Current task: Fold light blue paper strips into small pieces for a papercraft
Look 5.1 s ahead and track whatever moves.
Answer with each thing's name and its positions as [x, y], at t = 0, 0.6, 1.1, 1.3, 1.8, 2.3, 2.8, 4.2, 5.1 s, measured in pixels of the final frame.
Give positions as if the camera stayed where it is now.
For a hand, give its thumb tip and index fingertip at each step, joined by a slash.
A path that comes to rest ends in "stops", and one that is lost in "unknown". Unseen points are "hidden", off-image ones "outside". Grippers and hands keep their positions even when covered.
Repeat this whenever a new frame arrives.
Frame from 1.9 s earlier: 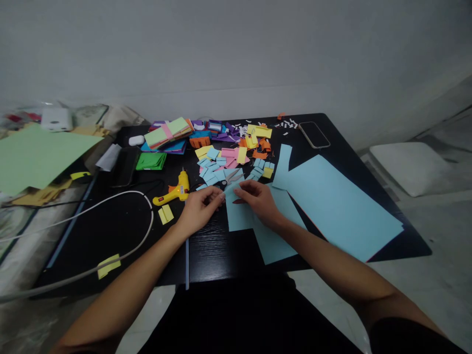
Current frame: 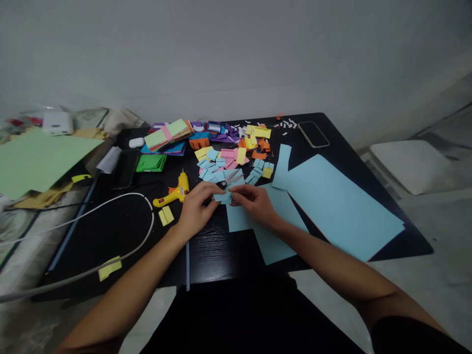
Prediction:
right hand: [230, 195]/[228, 192] [227, 197]/[230, 199] [227, 199]/[225, 197] [227, 201]/[224, 196] [226, 203]/[223, 196] [225, 204]/[224, 197] [229, 197]/[227, 191] stops

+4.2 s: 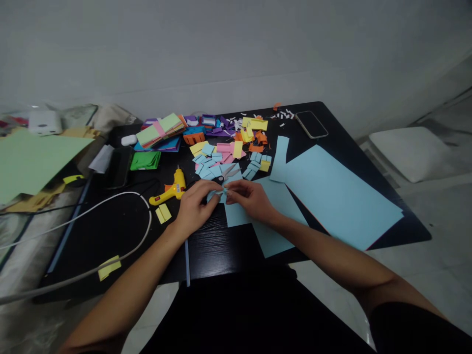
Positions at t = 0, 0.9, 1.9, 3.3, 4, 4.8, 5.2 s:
small folded light blue paper strip: [220, 196] [218, 196] [217, 196] [220, 196] [225, 203] [226, 209] [224, 205]
left hand: [220, 192]/[224, 191] [220, 192]/[223, 191] [219, 191]/[220, 189] [221, 196]/[224, 192] [226, 214]/[229, 195] [220, 209]/[223, 207] [220, 207]/[220, 203]
right hand: [224, 193]/[224, 188] [224, 195]/[223, 190] [222, 198]/[223, 193] [226, 195]/[224, 190] [225, 196]/[227, 193] [223, 208]/[224, 200] [226, 201]/[223, 196]

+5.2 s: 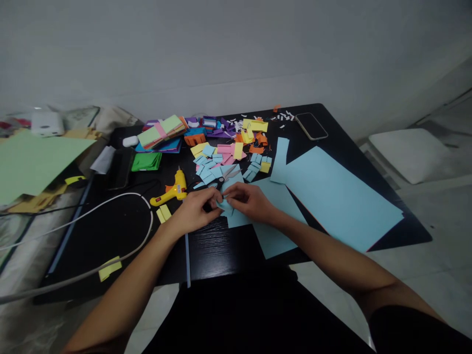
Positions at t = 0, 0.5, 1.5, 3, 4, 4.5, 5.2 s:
small folded light blue paper strip: [225, 206] [226, 205] [225, 199] [223, 196] [224, 205] [222, 197] [221, 190]
left hand: [220, 209]/[221, 204] [219, 208]/[221, 206] [221, 200]/[222, 199] [220, 197]/[220, 190] [222, 201]/[224, 202] [225, 207]/[221, 190] [221, 196]/[219, 188]

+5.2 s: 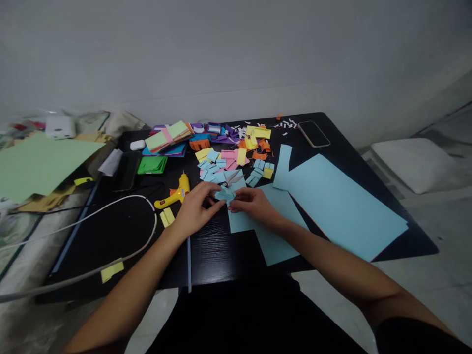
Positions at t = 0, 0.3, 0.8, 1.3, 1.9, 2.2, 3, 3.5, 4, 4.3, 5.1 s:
left hand: [224, 201]/[223, 192] [223, 201]/[222, 196] [224, 202]/[220, 199] [224, 203]/[227, 203] [225, 204]/[225, 202] [224, 204]/[229, 204] stops

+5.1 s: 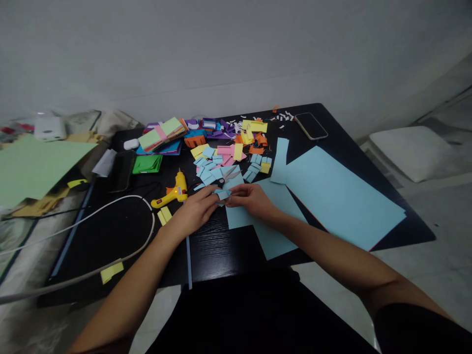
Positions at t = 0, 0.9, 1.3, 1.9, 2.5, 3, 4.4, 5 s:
small folded light blue paper strip: [222, 195] [221, 191] [224, 186] [226, 187] [227, 188] [231, 192] [227, 189] [228, 188]
left hand: [216, 203]/[225, 202] [223, 205]/[218, 190] [225, 197]/[215, 177] [220, 196]/[214, 182] [221, 194]/[221, 190] [224, 198]/[221, 197] [224, 196]/[224, 200] [224, 193]/[224, 198]
right hand: [225, 202]/[228, 194] [226, 199]/[228, 189] [225, 197]/[227, 188] [226, 196]/[230, 181] [225, 198]/[228, 191] [225, 196]/[227, 192] [230, 196]/[228, 197] [228, 199]/[225, 197]

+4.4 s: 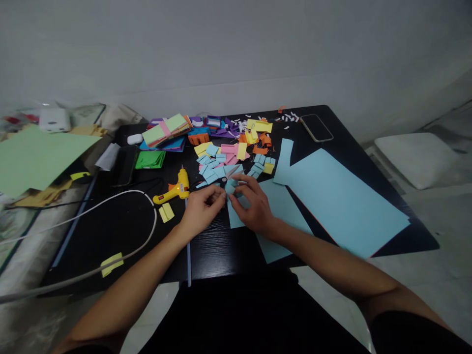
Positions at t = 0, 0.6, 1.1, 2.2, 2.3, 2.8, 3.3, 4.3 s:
left hand: [227, 194]/[226, 199] [227, 192]/[226, 197] [227, 189]/[224, 194] [222, 195]/[224, 185] [222, 196]/[225, 187] [227, 201]/[225, 188] [229, 199]/[229, 189] [224, 200]/[226, 192]
right hand: [232, 195]/[230, 196] [231, 198]/[227, 196] [233, 195]/[224, 195] [227, 197]/[235, 177] [227, 196]/[233, 180] [228, 195]/[234, 180] [227, 196]/[236, 184] [238, 199]/[235, 191]

